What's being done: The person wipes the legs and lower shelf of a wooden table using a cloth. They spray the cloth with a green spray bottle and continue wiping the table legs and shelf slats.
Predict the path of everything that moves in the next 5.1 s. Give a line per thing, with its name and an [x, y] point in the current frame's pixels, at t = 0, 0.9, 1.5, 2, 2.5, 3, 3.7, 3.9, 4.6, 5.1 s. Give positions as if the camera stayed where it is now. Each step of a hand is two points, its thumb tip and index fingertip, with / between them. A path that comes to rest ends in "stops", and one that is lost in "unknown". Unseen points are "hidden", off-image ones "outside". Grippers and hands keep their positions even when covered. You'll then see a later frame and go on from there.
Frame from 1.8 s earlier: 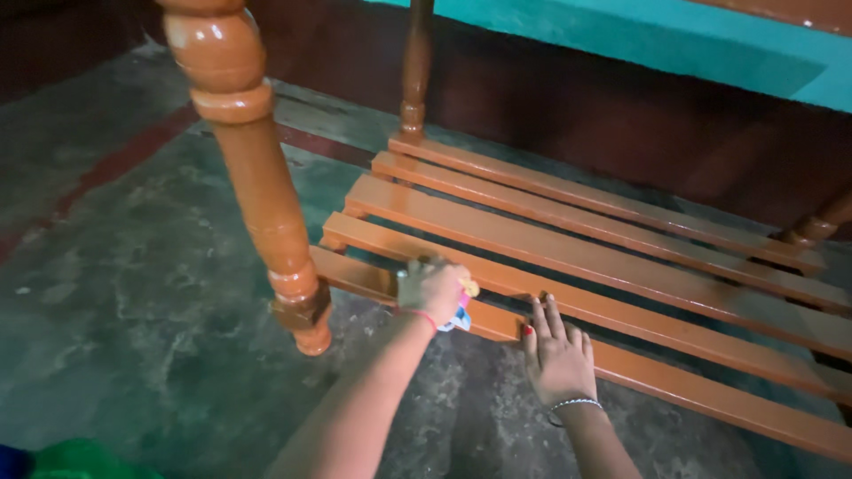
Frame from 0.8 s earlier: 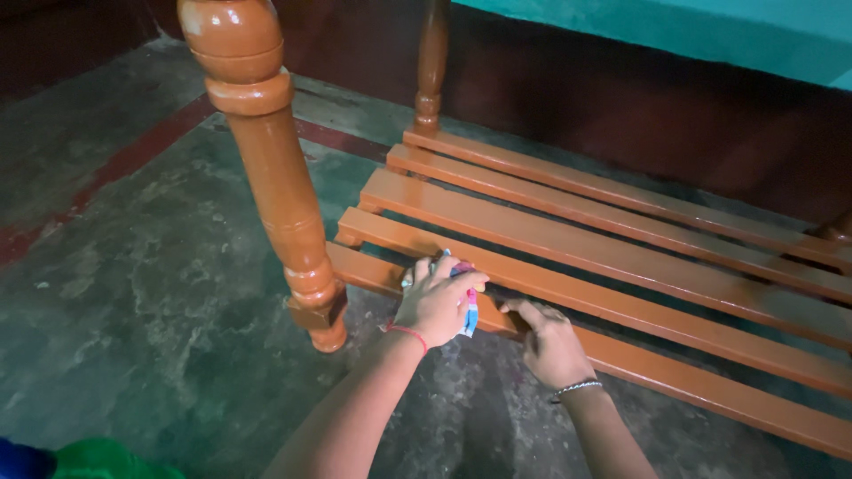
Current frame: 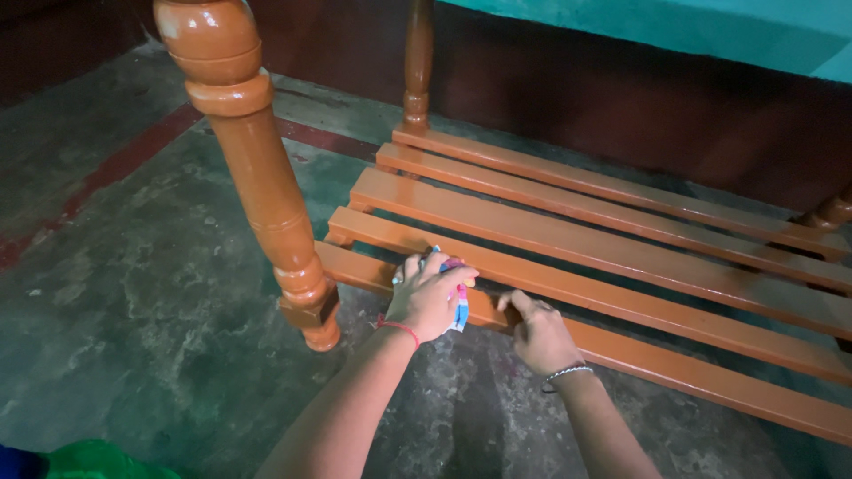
multicolored striped cloth: [446, 283] [444, 285] [446, 286] [445, 286] [446, 285] [480, 285] [448, 288] [402, 270] [514, 264] [434, 246]
left hand: [453, 298]/[473, 278] [452, 296]/[470, 278] [450, 297]/[470, 277] [452, 298]/[471, 279] [450, 299]/[470, 277] [480, 287]/[496, 262] [441, 299]/[464, 282] [397, 277]/[417, 259] [527, 284]/[537, 262] [433, 249]/[444, 233]
right hand: [526, 328]/[504, 302] [490, 297]/[494, 300] [492, 299]/[493, 300] [492, 300]/[495, 300] [528, 285]/[516, 287] [540, 287]/[532, 288] [532, 310]/[535, 284] [524, 304]/[556, 274] [533, 313]/[554, 277] [533, 306]/[559, 276]

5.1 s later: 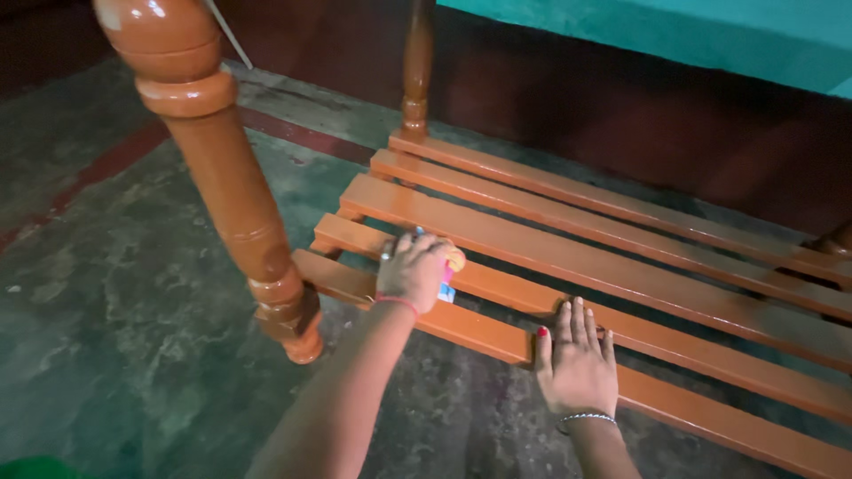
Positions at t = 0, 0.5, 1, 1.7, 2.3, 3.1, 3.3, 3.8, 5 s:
multicolored striped cloth: [438, 263] [380, 264] [441, 308] [329, 307] [100, 150] outside outside outside [190, 20]
left hand: [437, 267]/[449, 251] [392, 259]/[390, 241] [454, 337]/[454, 320] [370, 315]/[373, 304] [145, 212]/[120, 155] outside outside [152, 34]/outside [180, 49]/outside
right hand: [544, 333]/[572, 302] [546, 338]/[574, 307] [547, 348]/[571, 314] [534, 378]/[572, 336] [386, 256]/[433, 214] [303, 33]/[244, 5] [314, 16]/outside outside [338, 5]/[282, 7]

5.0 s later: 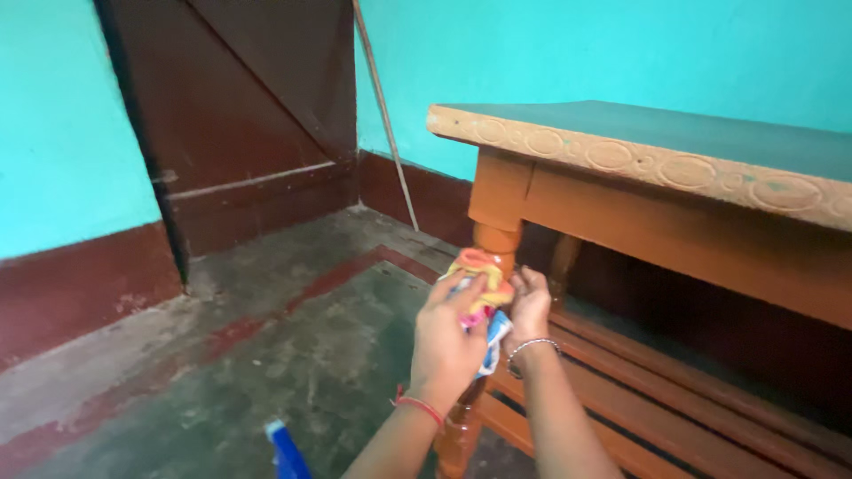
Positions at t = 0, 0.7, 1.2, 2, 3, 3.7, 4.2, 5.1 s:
multicolored striped cloth: [482, 299] [490, 261] [484, 263] [536, 290] [480, 271] [487, 272] [509, 233] [501, 335]
left hand: [475, 310]/[478, 273] [520, 269]/[507, 246] [510, 271]/[507, 257] [521, 315]/[534, 266] [511, 285]/[456, 236] [516, 283]/[475, 250] [526, 281]/[508, 210] [505, 364]/[499, 315]
right hand: [526, 268]/[495, 262] [534, 286]/[510, 271] [532, 280]/[508, 265] [513, 300]/[509, 276] [544, 274]/[491, 265] [551, 285]/[506, 267] [551, 282]/[521, 251] [550, 315]/[504, 287]

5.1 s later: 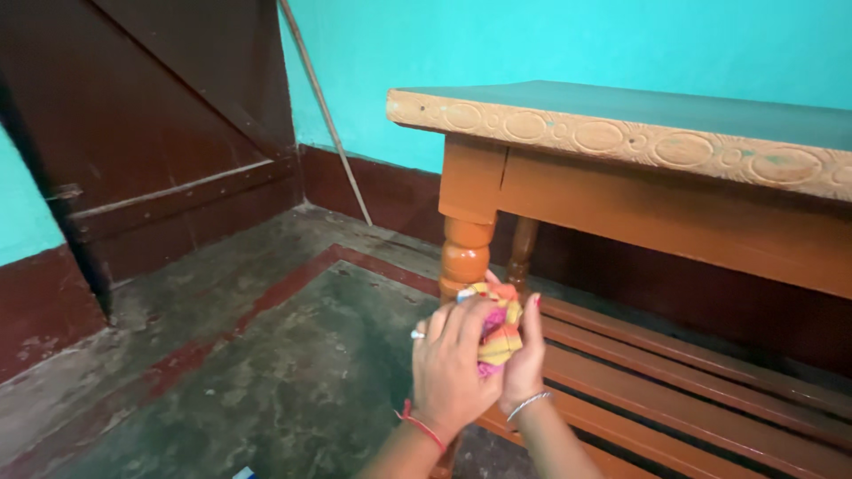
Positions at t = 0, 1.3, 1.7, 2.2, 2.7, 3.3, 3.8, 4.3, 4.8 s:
multicolored striped cloth: [493, 325] [510, 280] [488, 312] [481, 327] [488, 332] [483, 373] [496, 363] [448, 274] [467, 321]
left hand: [502, 355]/[488, 304] [441, 290]/[451, 280] [427, 291]/[459, 271] [420, 293]/[471, 278] [436, 301]/[450, 280] [455, 331]/[435, 304] [495, 376]/[477, 337] [458, 270]/[421, 231] [488, 316]/[433, 287]
right hand: [540, 294]/[486, 272] [513, 232]/[484, 241] [507, 292]/[488, 293] [494, 318]/[515, 298] [514, 300]/[491, 302] [490, 367]/[481, 364] [508, 362]/[505, 322] [531, 323]/[473, 310] [524, 330]/[467, 320]

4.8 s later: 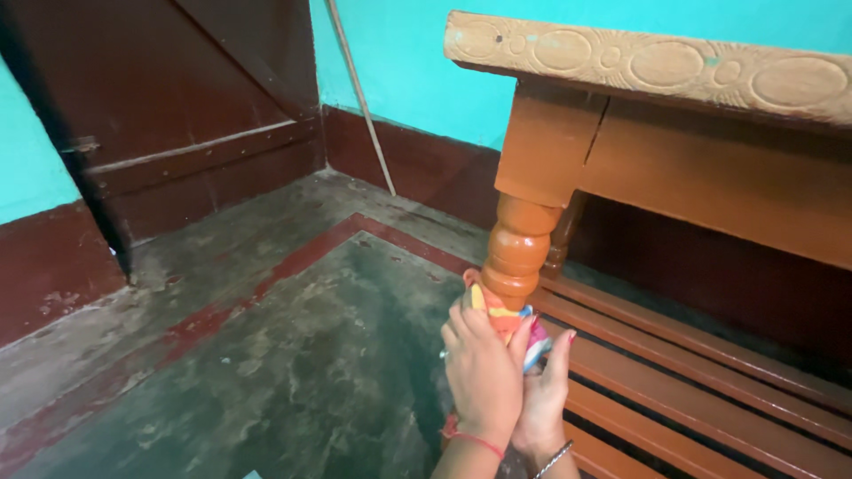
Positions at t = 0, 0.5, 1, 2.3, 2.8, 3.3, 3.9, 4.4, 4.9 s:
multicolored striped cloth: [507, 323] [480, 377] [489, 303] [445, 422] [464, 390] [468, 399] [479, 335] [477, 387] [468, 429]
left hand: [532, 319]/[470, 282] [503, 375]/[454, 342] [488, 268]/[470, 230] [415, 384]/[423, 374] [490, 395]/[447, 360] [454, 344]/[478, 351] [470, 266]/[498, 277] [460, 329]/[485, 335] [453, 389]/[461, 374]
right hand: [571, 335]/[502, 317] [572, 315]/[491, 302] [551, 324]/[509, 297] [530, 335]/[495, 313] [528, 374]/[483, 363] [517, 384]/[482, 361] [519, 392]/[495, 377] stops

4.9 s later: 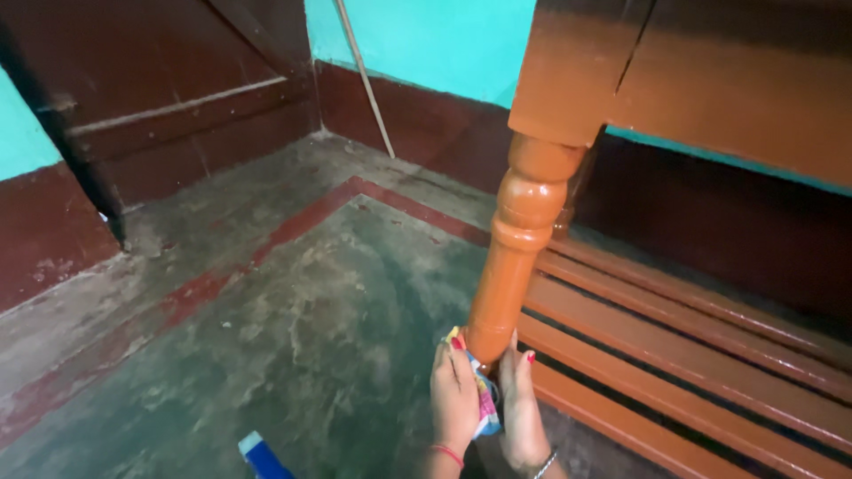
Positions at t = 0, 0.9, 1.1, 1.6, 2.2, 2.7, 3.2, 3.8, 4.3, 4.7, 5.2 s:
multicolored striped cloth: [475, 387] [536, 399] [500, 368] [487, 400] [490, 387] [465, 409] [472, 380] [456, 390] [470, 393] [470, 422] [474, 407]
left hand: [458, 346]/[466, 330] [468, 385]/[459, 365] [447, 368]/[466, 351] [436, 381]/[457, 363] [452, 392]/[462, 370] [466, 425]/[451, 390] [513, 407]/[454, 369] [499, 392]/[472, 352] [492, 417]/[462, 375] [480, 442]/[448, 403] [458, 362]/[465, 355]
right hand: [532, 353]/[504, 330] [572, 398]/[569, 376] [499, 376]/[520, 339] [534, 323]/[468, 326] [481, 402]/[494, 382] [494, 406]/[476, 402] [539, 354]/[505, 347] [525, 363]/[505, 356] [540, 355]/[505, 351] [538, 352]/[505, 345] [535, 364]/[499, 345]

